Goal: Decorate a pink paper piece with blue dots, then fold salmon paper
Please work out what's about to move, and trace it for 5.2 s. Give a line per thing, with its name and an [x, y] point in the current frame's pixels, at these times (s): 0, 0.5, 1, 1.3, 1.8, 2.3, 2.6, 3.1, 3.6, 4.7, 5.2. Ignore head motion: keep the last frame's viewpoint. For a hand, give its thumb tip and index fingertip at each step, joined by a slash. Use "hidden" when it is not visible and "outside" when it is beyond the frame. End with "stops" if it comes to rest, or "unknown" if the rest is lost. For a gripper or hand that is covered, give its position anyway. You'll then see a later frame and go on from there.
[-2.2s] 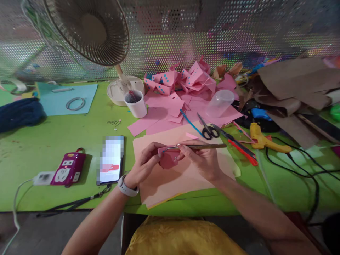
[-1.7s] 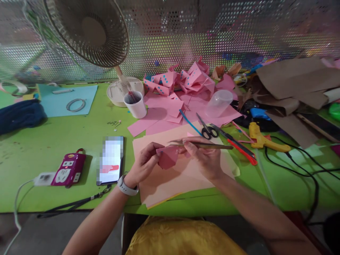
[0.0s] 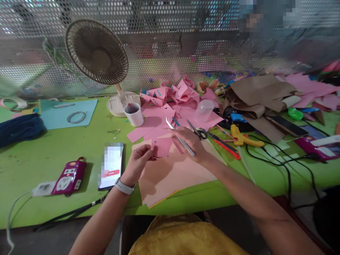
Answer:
pink paper piece: [165, 146] [146, 129] [151, 127] [152, 128] [157, 132] [162, 135] stops
metal tweezers: [181, 139] [186, 141] [187, 146] stops
yellow hot glue gun: [241, 138] [241, 138] [241, 135] [240, 137] [225, 129] [179, 143] [177, 145] stops
left hand: [158, 147]/[156, 153] [141, 140]/[139, 138] [143, 139]/[140, 137] [144, 140]/[141, 140] [146, 141]/[145, 141] [151, 143]/[152, 143] [152, 144]/[153, 143] [152, 145]/[153, 143] stops
right hand: [175, 138]/[167, 131] [188, 143]/[176, 140] [245, 143]/[237, 130] [250, 145]/[241, 132] [214, 135]/[209, 133] [175, 152]/[173, 152] [174, 154]/[172, 151] [176, 155]/[173, 153] stops

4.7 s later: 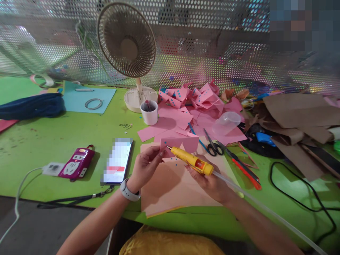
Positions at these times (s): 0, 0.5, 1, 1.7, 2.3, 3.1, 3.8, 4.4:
pink paper piece: [179, 143] [179, 143] [179, 143] [179, 144] [179, 143] [179, 144] [175, 141] [165, 132]
yellow hot glue gun: [192, 161] [192, 162] [191, 162] [191, 162] [191, 162] [191, 163] [259, 165] [263, 159]
left hand: [165, 153]/[167, 148] [165, 154]/[167, 149] [166, 153]/[167, 149] [165, 154]/[167, 149] [165, 153]/[167, 148] [165, 153]/[167, 149] [162, 149]/[159, 145] [153, 141]/[150, 138]
right hand: [188, 167]/[187, 167] [188, 167]/[188, 164] [188, 167]/[188, 165] [189, 168]/[189, 167] [190, 169]/[190, 166] [190, 168]/[191, 167] [256, 168]/[257, 157] [270, 165]/[268, 153]

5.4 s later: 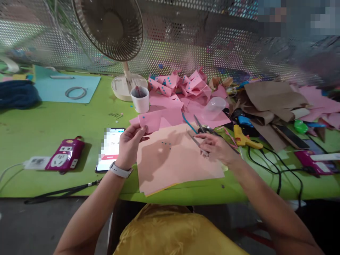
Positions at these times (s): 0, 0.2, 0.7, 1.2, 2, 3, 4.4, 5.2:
pink paper piece: [160, 119] [161, 119] [161, 119] [164, 121] [166, 122] stops
metal tweezers: [198, 143] [204, 136] [202, 139] [194, 138] [186, 140] stops
left hand: [147, 127]/[146, 126] [148, 127]/[147, 126] [148, 127]/[147, 126] [152, 129]/[150, 128] [152, 129]/[151, 128] [154, 129]/[152, 129] stops
right hand: [198, 146]/[196, 139] [210, 137]/[204, 135] [195, 139]/[197, 140] [180, 140]/[178, 138] [174, 143]/[175, 141] stops

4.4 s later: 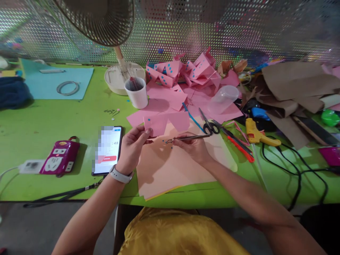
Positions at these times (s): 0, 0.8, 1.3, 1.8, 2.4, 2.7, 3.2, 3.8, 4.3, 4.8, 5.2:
pink paper piece: [167, 122] [166, 122] [167, 124] [166, 123] [167, 123] [166, 123] [167, 123] [172, 131] [171, 133] stops
metal tweezers: [189, 137] [187, 137] [188, 137] [188, 137] [188, 137] [188, 137] [188, 137] [204, 127] [200, 129] [200, 129] [199, 131]
left hand: [153, 129]/[151, 129] [152, 130]/[150, 130] [153, 131]/[151, 130] [153, 131]/[151, 130] [152, 130]/[151, 129] [153, 130]/[151, 129] [153, 130]/[151, 129] [161, 137]/[161, 131] [164, 139]/[164, 136] [164, 140]/[165, 137] [164, 140]/[165, 139]
right hand: [173, 142]/[175, 140] [174, 141]/[176, 139] [174, 140]/[177, 138] [174, 140]/[176, 139] [174, 140]/[176, 139] [174, 140]/[176, 139] [174, 140]/[177, 139] [185, 128]/[187, 128] [181, 129]/[184, 130] [180, 132]/[183, 130] [180, 133]/[182, 133]

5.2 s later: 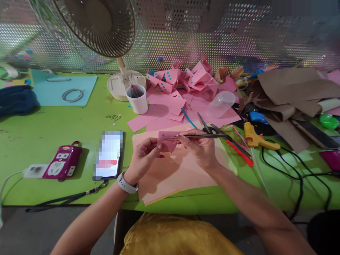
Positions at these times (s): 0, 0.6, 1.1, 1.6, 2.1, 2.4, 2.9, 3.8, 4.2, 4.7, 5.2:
pink paper piece: [170, 140] [170, 144] [170, 145] [170, 144] [170, 145] [170, 145] [176, 146] [172, 149] [173, 149] [174, 153] [180, 147]
metal tweezers: [196, 136] [196, 140] [196, 143] [197, 140] [196, 140] [197, 140] [208, 136] [187, 146] [188, 147] [188, 150] [196, 141]
small blue dot: [164, 139] [164, 141] [164, 143] [165, 143] [165, 143] [165, 143] [165, 143] [165, 145] [166, 147] [166, 148] [172, 143]
left hand: [163, 145]/[164, 144] [164, 143]/[165, 145] [166, 145]/[165, 146] [166, 145]/[166, 145] [167, 145]/[166, 145] [167, 146]/[166, 145] [167, 146]/[165, 147] [168, 149]/[167, 149] [167, 152]/[167, 149] [164, 151]/[165, 153] [141, 130]/[148, 135]
right hand: [178, 138]/[180, 137] [176, 143]/[176, 140] [176, 145]/[175, 141] [177, 144]/[179, 140] [176, 143]/[177, 141] [177, 144]/[178, 141] [186, 137]/[188, 130] [175, 144]/[171, 143] [177, 145]/[172, 143] [175, 148]/[170, 144] [184, 140]/[178, 137]

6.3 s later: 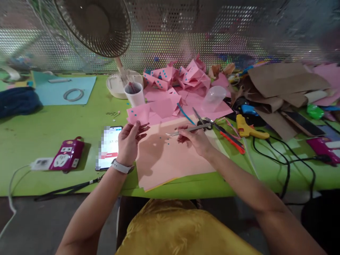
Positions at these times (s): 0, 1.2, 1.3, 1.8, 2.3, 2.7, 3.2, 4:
pink paper piece: [150, 111] [155, 113] [154, 113] [154, 113] [153, 114] [157, 113] [157, 116] [161, 119]
metal tweezers: [189, 130] [181, 139] [181, 139] [187, 137] [189, 131] stops
yellow hot glue gun: [246, 129] [246, 129] [246, 129] [246, 129] [246, 129] [244, 125] [246, 127] [183, 139]
small blue dot: [135, 115] [139, 117] [139, 117] [139, 116] [139, 115] [143, 115] [145, 118] [149, 120]
left hand: [141, 122]/[140, 125] [143, 123]/[143, 127] [143, 124]/[144, 127] [144, 123]/[143, 127] [144, 123]/[142, 126] [147, 124]/[145, 126] [148, 125]/[147, 127] [150, 127]/[152, 130]
right hand: [178, 129]/[178, 129] [169, 140]/[169, 135] [168, 141]/[168, 136] [178, 136]/[172, 132] [204, 127]/[190, 119] [254, 133]/[247, 121] [254, 134]/[249, 122] [176, 145]/[173, 140]

